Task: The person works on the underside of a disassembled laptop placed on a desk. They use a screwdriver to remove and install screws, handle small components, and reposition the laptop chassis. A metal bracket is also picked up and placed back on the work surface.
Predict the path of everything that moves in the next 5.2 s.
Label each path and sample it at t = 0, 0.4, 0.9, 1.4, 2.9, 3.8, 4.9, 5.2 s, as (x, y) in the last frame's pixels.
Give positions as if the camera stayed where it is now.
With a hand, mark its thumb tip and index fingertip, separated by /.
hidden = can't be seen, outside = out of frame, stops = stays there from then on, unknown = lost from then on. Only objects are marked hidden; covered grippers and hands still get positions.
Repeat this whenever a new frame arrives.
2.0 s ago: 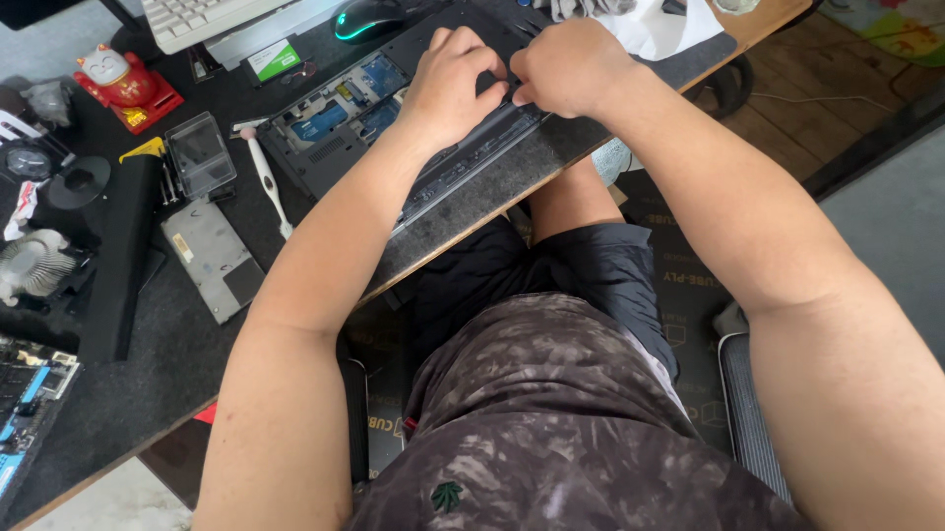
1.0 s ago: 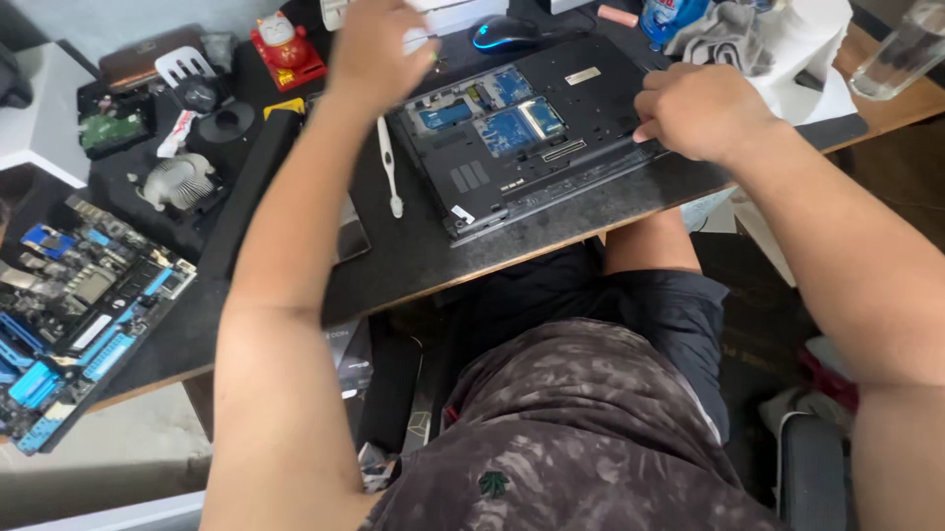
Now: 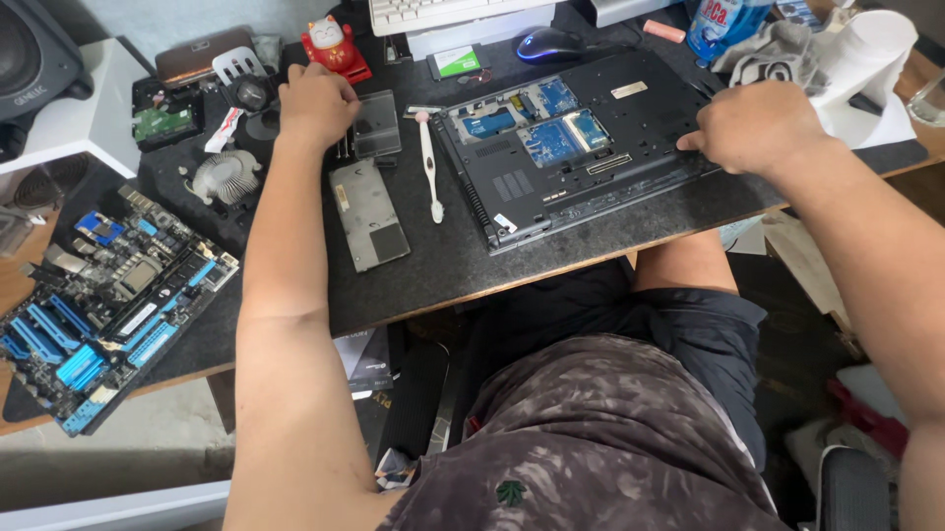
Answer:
left hand: (354, 100)/(353, 106) (364, 102)/(362, 112) (355, 114)/(356, 120) (352, 114)/(356, 110) (363, 125)/(363, 130) (380, 120)/(380, 120) (535, 113)/(550, 100) (547, 130)/(561, 114)
right hand: (684, 140)/(723, 146) (679, 139)/(717, 144) (698, 148)/(720, 158) (688, 140)/(720, 149) (703, 303)/(707, 312) (658, 320)/(665, 324) stops

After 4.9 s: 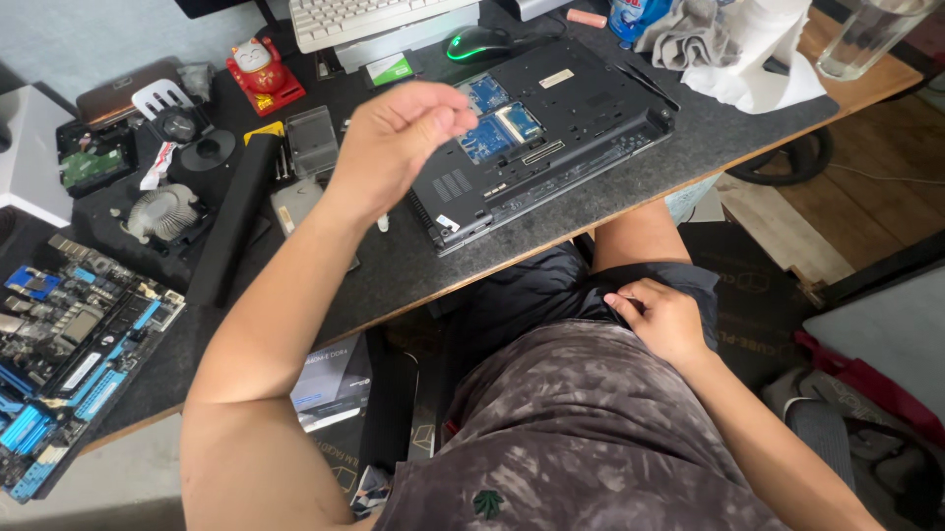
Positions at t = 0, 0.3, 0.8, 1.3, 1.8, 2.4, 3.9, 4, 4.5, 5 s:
thin silver precision screwdriver: hidden hidden hidden (659, 217) (636, 203) (634, 202) hidden hidden hidden hidden
tiny screw: (475, 112) (485, 123) (488, 136) (574, 166) (595, 187) (598, 184) hidden hidden hidden hidden
left hand: (450, 116)/(463, 102) (463, 132)/(474, 115) (467, 136)/(478, 128) (567, 166)/(575, 153) (587, 187)/(589, 171) (591, 183)/(593, 170) (636, 143)/(640, 132) (634, 142)/(638, 132) (615, 149)/(625, 134) (630, 158)/(631, 125)
right hand: (611, 298)/(619, 300) (610, 296)/(619, 301) (609, 297)/(618, 299) (643, 214)/(646, 216) (616, 196)/(623, 196) (615, 194)/(620, 196) (637, 133)/(660, 141) (639, 134)/(659, 141) (648, 133)/(653, 141) (652, 121)/(660, 125)

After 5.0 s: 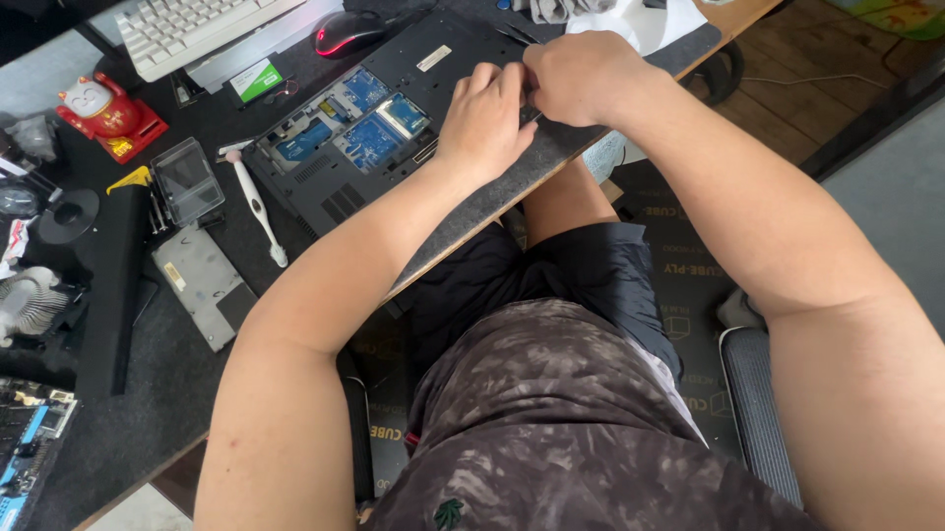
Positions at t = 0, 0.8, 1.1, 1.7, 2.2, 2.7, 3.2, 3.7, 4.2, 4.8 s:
long black laptop battery: (112, 289) (112, 289) (112, 289) (112, 289) (112, 289) (112, 289) (112, 289) (112, 289) (112, 289) (136, 257)
left hand: (531, 128)/(523, 94) (532, 204)/(516, 134) (500, 272)/(509, 204) (498, 275)/(511, 214) (500, 277)/(509, 218) (502, 277)/(508, 217) (501, 275)/(508, 217) (499, 276)/(509, 217) (426, 257)/(423, 216) (149, 223)/(138, 212)
right hand: (543, 85)/(553, 87) (509, 92)/(561, 95) (521, 97)/(539, 85) (511, 97)/(552, 92) (518, 103)/(538, 90) (528, 102)/(533, 85) (519, 97)/(549, 90) (517, 103)/(539, 92) (497, 74)/(528, 69) (346, 227)/(336, 227)

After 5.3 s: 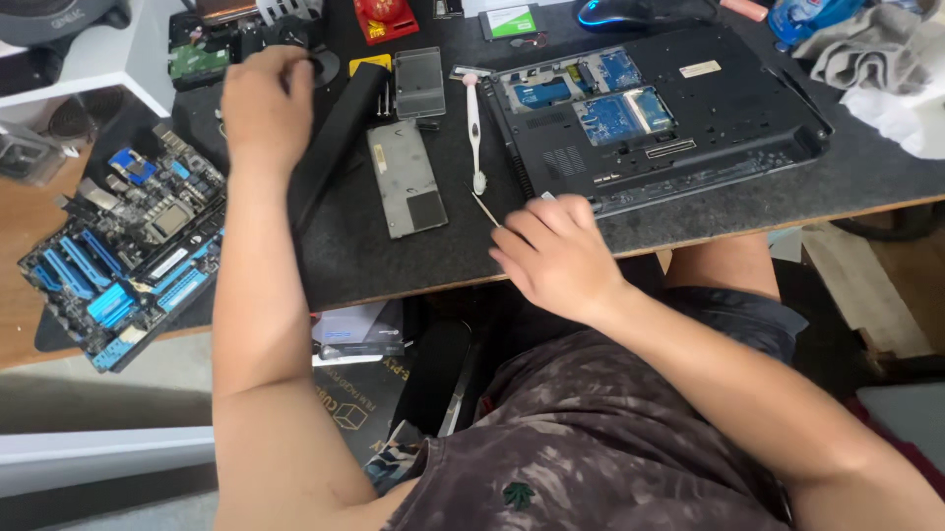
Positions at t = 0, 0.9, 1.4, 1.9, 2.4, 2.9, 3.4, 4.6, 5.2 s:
long black laptop battery: (328, 148) outside (697, 252) (796, 191) (712, 185) (712, 183) (716, 182) (686, 179) (640, 185)
left hand: (300, 64)/(308, 57) (446, 44)/outside (694, 300)/(670, 240) (619, 244)/(613, 228) (611, 253)/(583, 184) (619, 247)/(585, 183) (625, 241)/(608, 183) (607, 216)/(554, 147) (580, 205)/(534, 150)
right hand: (496, 245)/(503, 240) (696, 329)/(696, 323) (791, 257)/(736, 248) (800, 231)/(799, 174) (678, 206)/(670, 183) (681, 196)/(674, 177) (684, 202)/(669, 179) (761, 159)/(814, 112) (724, 205)/(794, 153)

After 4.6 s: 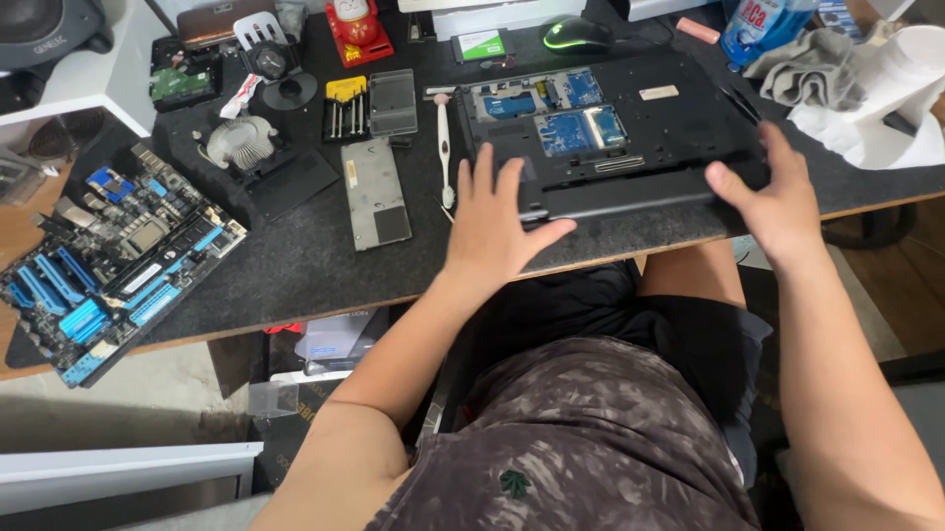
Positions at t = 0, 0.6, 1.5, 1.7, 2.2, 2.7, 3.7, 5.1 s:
black laptop with open underside panels: (605, 133) (598, 134) (594, 135) (588, 129) (599, 142) (603, 152) stops
long black laptop battery: (650, 189) (602, 195) (602, 190) (599, 184) (608, 199) (632, 211) (659, 200) (659, 200)
left hand: (570, 224)/(519, 160) (545, 214)/(500, 162) (547, 206)/(496, 165) (547, 203)/(496, 164) (539, 218)/(498, 169) (555, 271)/(522, 201) (459, 298)/(472, 231) (425, 345)/(388, 306)
right hand: (714, 168)/(763, 124) (683, 212)/(748, 163) (674, 201)/(746, 162) (676, 196)/(746, 161) (692, 227)/(757, 191) (709, 223)/(786, 183) (666, 254)/(719, 205) (730, 367)/(745, 315)

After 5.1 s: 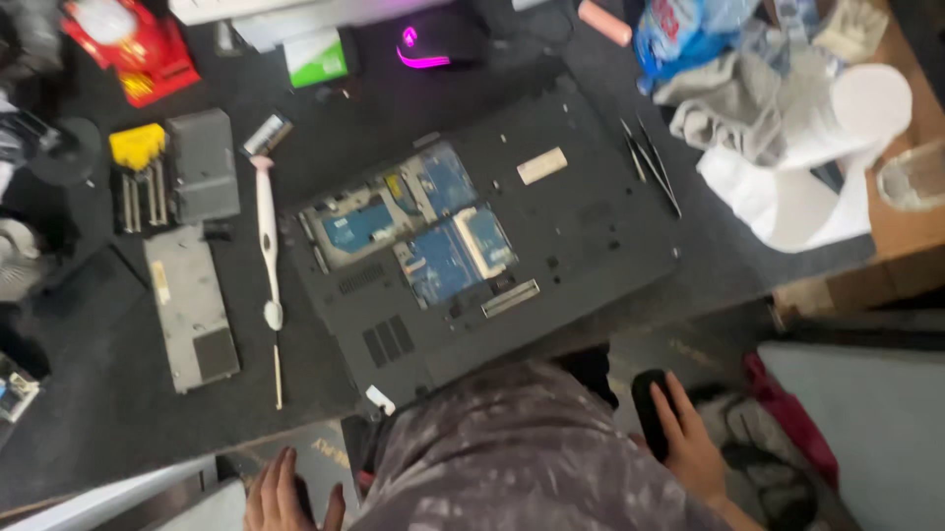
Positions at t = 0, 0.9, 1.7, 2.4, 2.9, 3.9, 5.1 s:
black laptop with open underside panels: (480, 243) (480, 243) (480, 243) (512, 264) (516, 266) (527, 259) (531, 269)
long black laptop battery: (539, 324) (539, 324) (539, 324) (569, 335) (571, 335) (584, 328) (591, 341)
thin silver precision screwdriver: (278, 375) (278, 375) (278, 375) (278, 375) (278, 375) (302, 392) (299, 412)
yellow and black screwdriver case with clear lid: (173, 173) (173, 173) (173, 173) (173, 173) (173, 173) (173, 173) (242, 231)
left hand: (335, 482)/(290, 451) (369, 510)/(353, 489) (450, 457)/(373, 418) (447, 428)/(379, 397) (449, 432)/(382, 411) (300, 413)/(290, 407) (252, 303)/(235, 261)
right hand: (633, 438)/(652, 383) (659, 444)/(670, 396) (686, 330)/(742, 274) (635, 326)/(694, 284) (637, 322)/(694, 286) (658, 339)/(693, 291) (665, 341)/(698, 293)

